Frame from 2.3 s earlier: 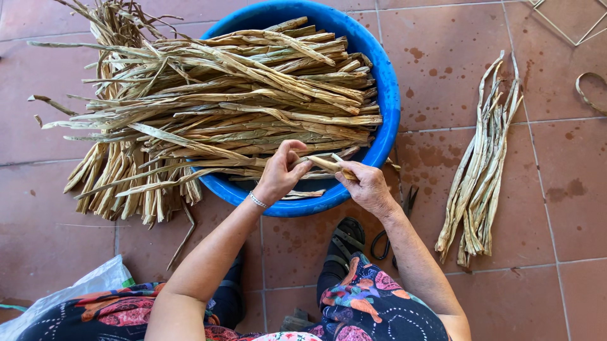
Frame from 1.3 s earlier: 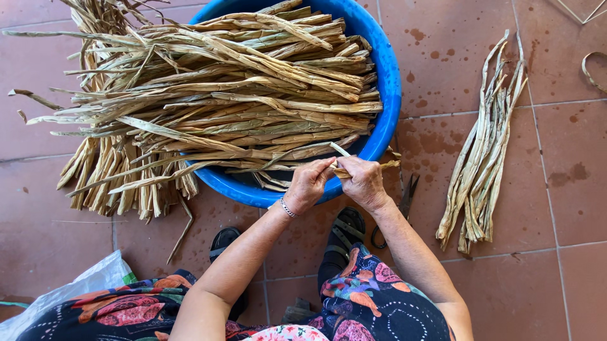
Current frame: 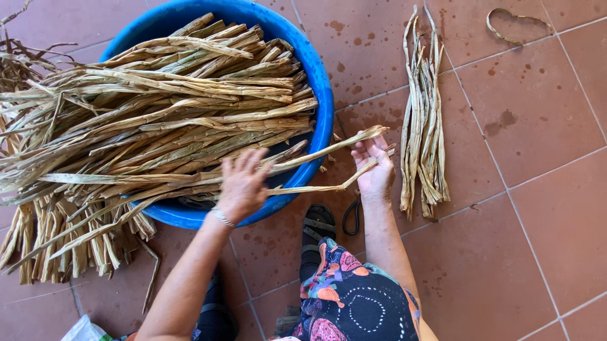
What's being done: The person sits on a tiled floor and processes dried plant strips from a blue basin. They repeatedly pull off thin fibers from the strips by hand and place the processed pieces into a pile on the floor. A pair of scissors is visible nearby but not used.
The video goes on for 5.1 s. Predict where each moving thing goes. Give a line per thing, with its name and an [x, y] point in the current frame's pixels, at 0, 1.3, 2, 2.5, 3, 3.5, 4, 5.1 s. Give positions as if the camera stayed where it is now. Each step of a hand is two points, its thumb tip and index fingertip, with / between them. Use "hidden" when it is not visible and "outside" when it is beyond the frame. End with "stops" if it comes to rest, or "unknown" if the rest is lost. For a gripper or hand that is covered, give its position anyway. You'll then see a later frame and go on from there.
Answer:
bunch of dried plant strips: [308, 170] [313, 163] [310, 200] [299, 188] [300, 189] [268, 163] [265, 156] [266, 157]
left hand: [261, 188]/[269, 163] [250, 206]/[252, 203] [280, 155]/[281, 153] [298, 149]/[300, 156] [303, 147]/[304, 157] [270, 161]/[272, 147] [244, 150]/[249, 137] [259, 157]/[261, 164]
right hand: [376, 145]/[373, 132] [434, 100]/[425, 104] [328, 142]/[320, 144] [310, 141]/[312, 140] [309, 143]/[310, 143] [298, 143]/[293, 129] [291, 170]/[285, 161] [282, 163]/[280, 151]

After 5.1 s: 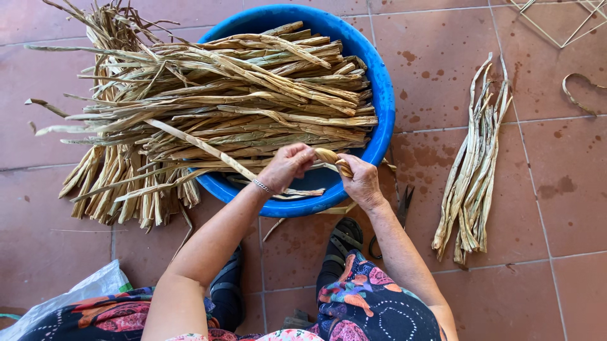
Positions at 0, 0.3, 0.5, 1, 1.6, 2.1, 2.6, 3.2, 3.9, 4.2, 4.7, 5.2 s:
bunch of dried plant strips: [322, 156] [322, 160] [333, 167] [333, 171] [330, 171] [351, 175] [357, 176] [371, 188] [375, 148] [381, 155] [414, 134] [369, 134]
left hand: [316, 155]/[315, 162] [313, 158]/[310, 155] [326, 175]/[324, 178] [331, 174]/[334, 163] [321, 151]/[323, 144] [343, 181]/[342, 184] [350, 183]/[345, 193] [327, 215]/[319, 221] [269, 172]/[269, 173] [275, 181]/[273, 182] [405, 148]/[402, 143] [288, 164]/[284, 161]
right hand: [337, 164]/[338, 153] [336, 169]/[337, 158] [339, 169]/[338, 159] [336, 172]/[337, 162] [365, 144]/[353, 137] [398, 121]/[390, 125] [418, 114]/[412, 117] [475, 131]/[472, 126] [493, 121]/[480, 118] [498, 107]/[478, 105] [584, 51]/[535, 74] [599, 43]/[559, 66]

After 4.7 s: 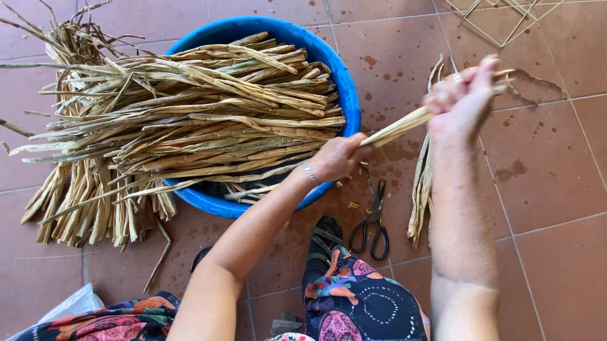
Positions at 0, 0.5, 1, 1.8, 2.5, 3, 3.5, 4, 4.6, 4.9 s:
bunch of dried plant strips: [379, 138] [340, 142] [303, 188] [324, 159] [329, 167] [319, 177] [527, 83] [447, 186] hidden hidden
long bent dried plant strip: hidden hidden hidden [350, 78] [350, 78] [350, 78] [405, 66] [450, 47] [434, 74] [348, 125]
left hand: [372, 151]/[370, 147] [267, 175]/[263, 172] [252, 194]/[252, 191] [324, 171]/[317, 172] [258, 189]/[259, 184] [264, 189]/[261, 192] [326, 147]/[319, 144] [322, 122]/[318, 116] [307, 162]/[307, 160] [324, 171]/[324, 174]
right hand: [502, 63]/[470, 83] [514, 57]/[488, 76] [319, 139]/[314, 144] [364, 113]/[355, 122] [437, 130]/[425, 133] [357, 136]/[354, 146] outside [444, 219]/[454, 213] [363, 167]/[353, 160] [360, 150]/[347, 150]

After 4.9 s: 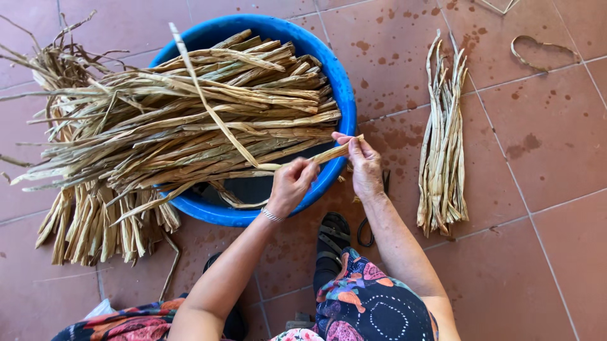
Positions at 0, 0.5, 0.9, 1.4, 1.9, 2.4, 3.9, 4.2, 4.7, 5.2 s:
long bent dried plant strip: [256, 165] [219, 225] [252, 197] [286, 177] [316, 202] [348, 206] hidden hidden [279, 183] [277, 186]
left hand: [317, 164]/[317, 166] [342, 142]/[339, 147] [346, 148]/[345, 160] [352, 161]/[348, 165] [369, 181]/[366, 180] [362, 201]/[357, 200] [296, 173]/[296, 177] [293, 173]/[289, 168] [317, 191]/[320, 169] [321, 185]/[322, 172]
right hand: [352, 138]/[339, 139] [349, 134]/[332, 132] [364, 115]/[353, 120] [384, 108]/[376, 111] [415, 126]/[411, 125] [423, 129]/[421, 128] [327, 171]/[326, 167] [327, 174]/[326, 170] [330, 170]/[331, 169] [327, 173]/[330, 179]

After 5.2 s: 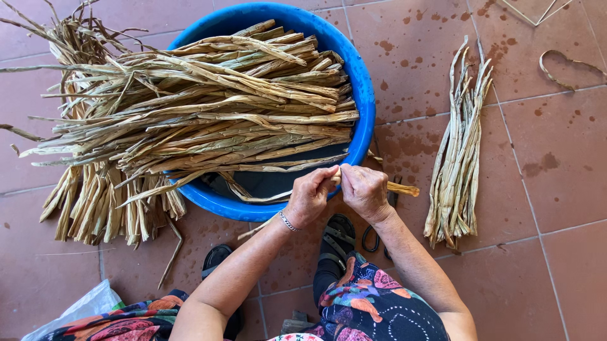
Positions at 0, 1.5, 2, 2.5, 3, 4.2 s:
long bent dried plant strip: [336, 180] [287, 185] [275, 182] [280, 187] [290, 186] [351, 152]
left hand: [335, 180]/[337, 166] [327, 145]/[329, 134] [341, 145]/[339, 141] [349, 151]/[344, 155] [347, 164]/[342, 165] [265, 183]/[262, 185]
right hand: [343, 169]/[346, 174] [382, 149]/[376, 151] [350, 137]/[344, 129] [366, 129]/[355, 133] [405, 108]/[397, 111] [500, 104]/[487, 103]

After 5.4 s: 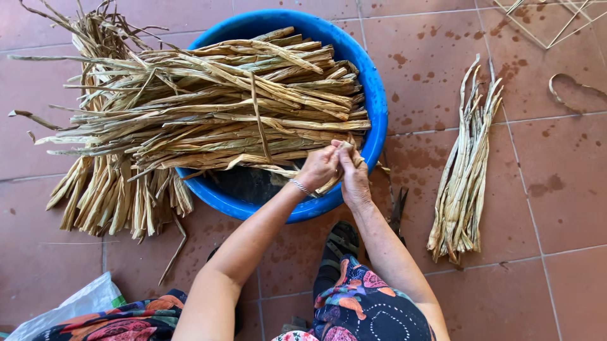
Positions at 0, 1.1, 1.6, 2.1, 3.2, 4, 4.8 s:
long bent dried plant strip: [318, 178] [361, 153] [332, 170] [336, 161] [344, 152] [326, 156] [304, 171]
left hand: [339, 151]/[342, 150] [299, 183]/[295, 185] [310, 186]/[303, 186] [322, 169]/[322, 172] [295, 180]/[291, 181] [278, 178]/[277, 178] [294, 180]/[296, 178]
right hand: [346, 148]/[338, 144] [478, 123]/[471, 125] [395, 126]/[382, 129] [385, 123]/[377, 122] [454, 121]/[443, 124] [395, 121]/[386, 126] [318, 176]/[316, 173]

